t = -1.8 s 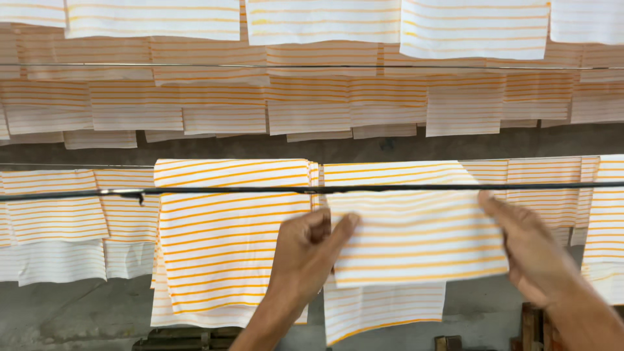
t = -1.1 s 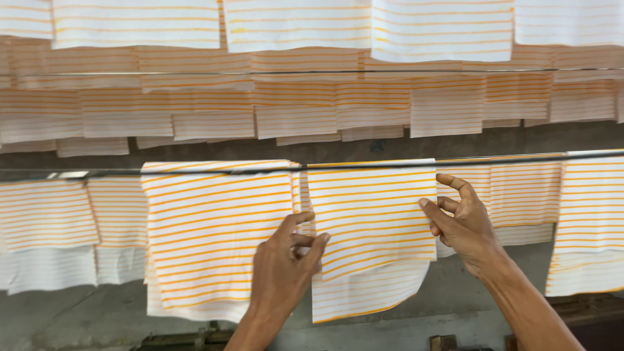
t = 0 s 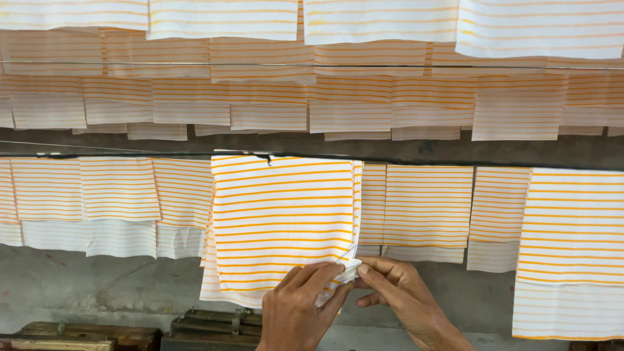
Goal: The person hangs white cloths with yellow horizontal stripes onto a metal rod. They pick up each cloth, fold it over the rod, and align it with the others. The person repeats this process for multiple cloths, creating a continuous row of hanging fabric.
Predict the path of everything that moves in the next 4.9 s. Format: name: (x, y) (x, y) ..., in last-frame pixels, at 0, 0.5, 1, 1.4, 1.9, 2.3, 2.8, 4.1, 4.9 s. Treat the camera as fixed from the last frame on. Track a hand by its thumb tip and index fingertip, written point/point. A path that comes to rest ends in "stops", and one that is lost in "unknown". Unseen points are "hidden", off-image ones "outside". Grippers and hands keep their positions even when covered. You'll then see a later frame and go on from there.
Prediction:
stack of yellow-striped white cloths: (283, 229) (283, 229) (283, 229) (283, 229) (283, 229) (283, 229) (283, 229) (258, 221) (7, 218)
yellow-striped white cloth: (285, 226) (282, 224) (271, 200) (317, 127) (425, 174) (475, 206) (484, 236) (411, 231) (411, 231)
left hand: (349, 288)/(345, 271) (322, 280)/(319, 273) (203, 209)/(224, 200) (265, 74)/(259, 73) (376, 87)/(378, 93) (421, 91)/(418, 84) (424, 199)/(423, 182) (212, 187)/(223, 192) outside
right hand: (361, 273)/(342, 268) (394, 225)/(362, 275) (322, 140)/(294, 161) (372, 81)/(358, 91) (496, 96)/(476, 111) (559, 110)/(554, 121) (565, 186)/(530, 206) (326, 201)/(330, 203) (92, 249)/(114, 235)

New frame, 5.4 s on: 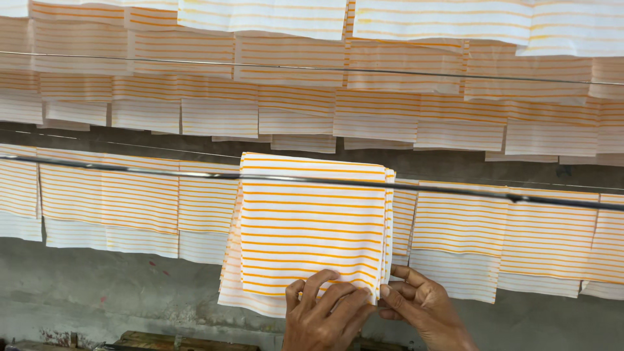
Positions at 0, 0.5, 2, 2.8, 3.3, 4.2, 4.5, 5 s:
yellow-striped white cloth: (312, 230) (312, 230) (463, 206) (470, 266) (564, 277) outside stops
left hand: (375, 301)/(367, 303) (349, 297)/(355, 297) (421, 113)/(402, 113) (430, 233)/(416, 238) (376, 238)/(365, 242) (379, 300)/(364, 284) (368, 293)/(367, 281) (373, 293)/(374, 291)
right hand: (384, 295)/(381, 275) (429, 273)/(403, 284) (550, 121)/(544, 130) (561, 244)/(547, 265) outside (381, 285)/(373, 294) (379, 287)/(371, 289) (370, 285)/(369, 288)

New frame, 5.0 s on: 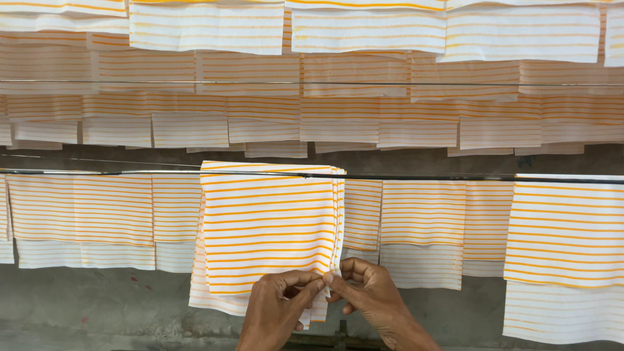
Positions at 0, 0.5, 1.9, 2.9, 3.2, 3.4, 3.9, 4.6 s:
stack of yellow-striped white cloths: (268, 239) (268, 239) (268, 239) (268, 239) (268, 239) (268, 239) (269, 235) (136, 229)
yellow-striped white cloth: (268, 234) (269, 233) (388, 156) (421, 248) (413, 250) (422, 252) (438, 225) (438, 225)
left hand: (327, 287)/(331, 285) (308, 291)/(312, 288) (346, 95)/(341, 99) (369, 238)/(360, 236) (366, 239)/(360, 233) (308, 229)/(308, 221) (204, 210)/(214, 204) (100, 191)/(111, 191)
right hand: (326, 280)/(327, 283) (329, 232)/(323, 281) (443, 104)/(430, 115) (485, 243)/(519, 269) (479, 213)/(497, 196) (490, 213)/(516, 194) (373, 218)/(374, 202) (220, 211)/(241, 195)

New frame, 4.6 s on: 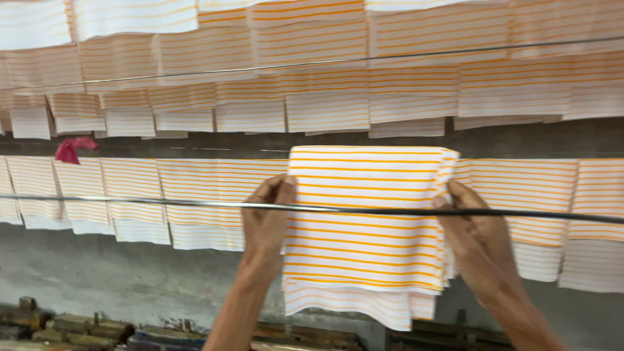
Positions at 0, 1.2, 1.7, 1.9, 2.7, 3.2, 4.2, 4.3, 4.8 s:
stack of yellow-striped white cloths: (367, 232) (201, 221) stops
yellow-striped white cloth: hidden (179, 212) (133, 210) (154, 215) (250, 145) (281, 196) (350, 239) (400, 243) (440, 245)
left hand: (292, 185)/(298, 185) (261, 257)/(262, 247) (251, 277)/(244, 285) (181, 248)/(236, 244) (260, 80)/(263, 86) (321, 98)/(323, 112) (301, 234)/(302, 229) (284, 235)/(287, 235) (263, 249)/(263, 242)
right hand: (437, 208)/(441, 187) (280, 252)/(278, 251) (232, 206)/(262, 224) (218, 167)/(223, 204) (355, 80)/(340, 85) (462, 85)/(457, 91) (467, 208)/(499, 182) (522, 205)/(562, 183) (525, 218)/(546, 204)

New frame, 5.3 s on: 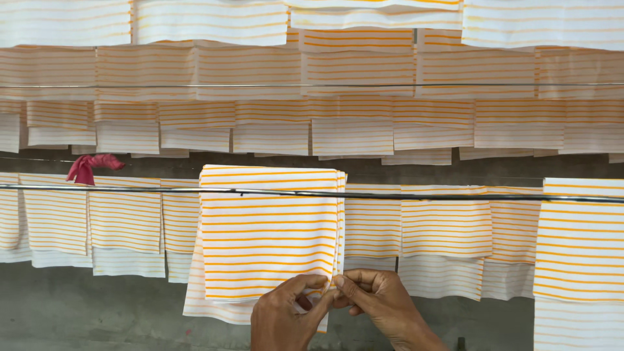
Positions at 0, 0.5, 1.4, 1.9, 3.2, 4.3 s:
yellow-striped white cloth: (269, 236) (271, 236) (267, 241) (247, 203) (430, 221) (471, 259)
left hand: (334, 297)/(328, 288) (326, 290)/(329, 297) (236, 281)/(309, 284) (166, 191)/(194, 181) (380, 124)/(352, 159) unknown
right hand: (337, 284)/(330, 292) (324, 319)/(332, 288) (305, 200)/(310, 235) (308, 112)/(293, 143) (517, 129)/(511, 142) (534, 237)/(563, 211)

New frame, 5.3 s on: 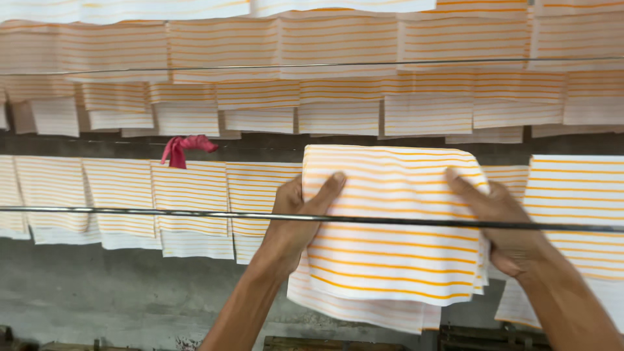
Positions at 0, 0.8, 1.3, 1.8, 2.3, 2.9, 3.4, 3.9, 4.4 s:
stack of yellow-striped white cloths: (392, 234) (182, 146) (105, 186) (140, 213) (145, 216) stops
yellow-striped white cloth: hidden hidden hidden hidden (192, 208) (184, 209) (157, 188) (232, 112) (315, 185)
left hand: (343, 182)/(346, 194) (161, 64)/(181, 69) (95, 103)/(129, 133) (141, 203)/(134, 190) (216, 264)/(219, 265) (208, 276)/(203, 276) (84, 196)/(145, 177) (179, 69)/(182, 75) (256, 98)/(247, 123)
right hand: (444, 182)/(427, 189) (251, 71)/(231, 83) (213, 104)/(216, 122) (244, 215)/(240, 213) (252, 242)/(246, 248) (232, 212)/(236, 252) (186, 114)/(180, 147) (273, 74)/(272, 86) (386, 91)/(379, 103)

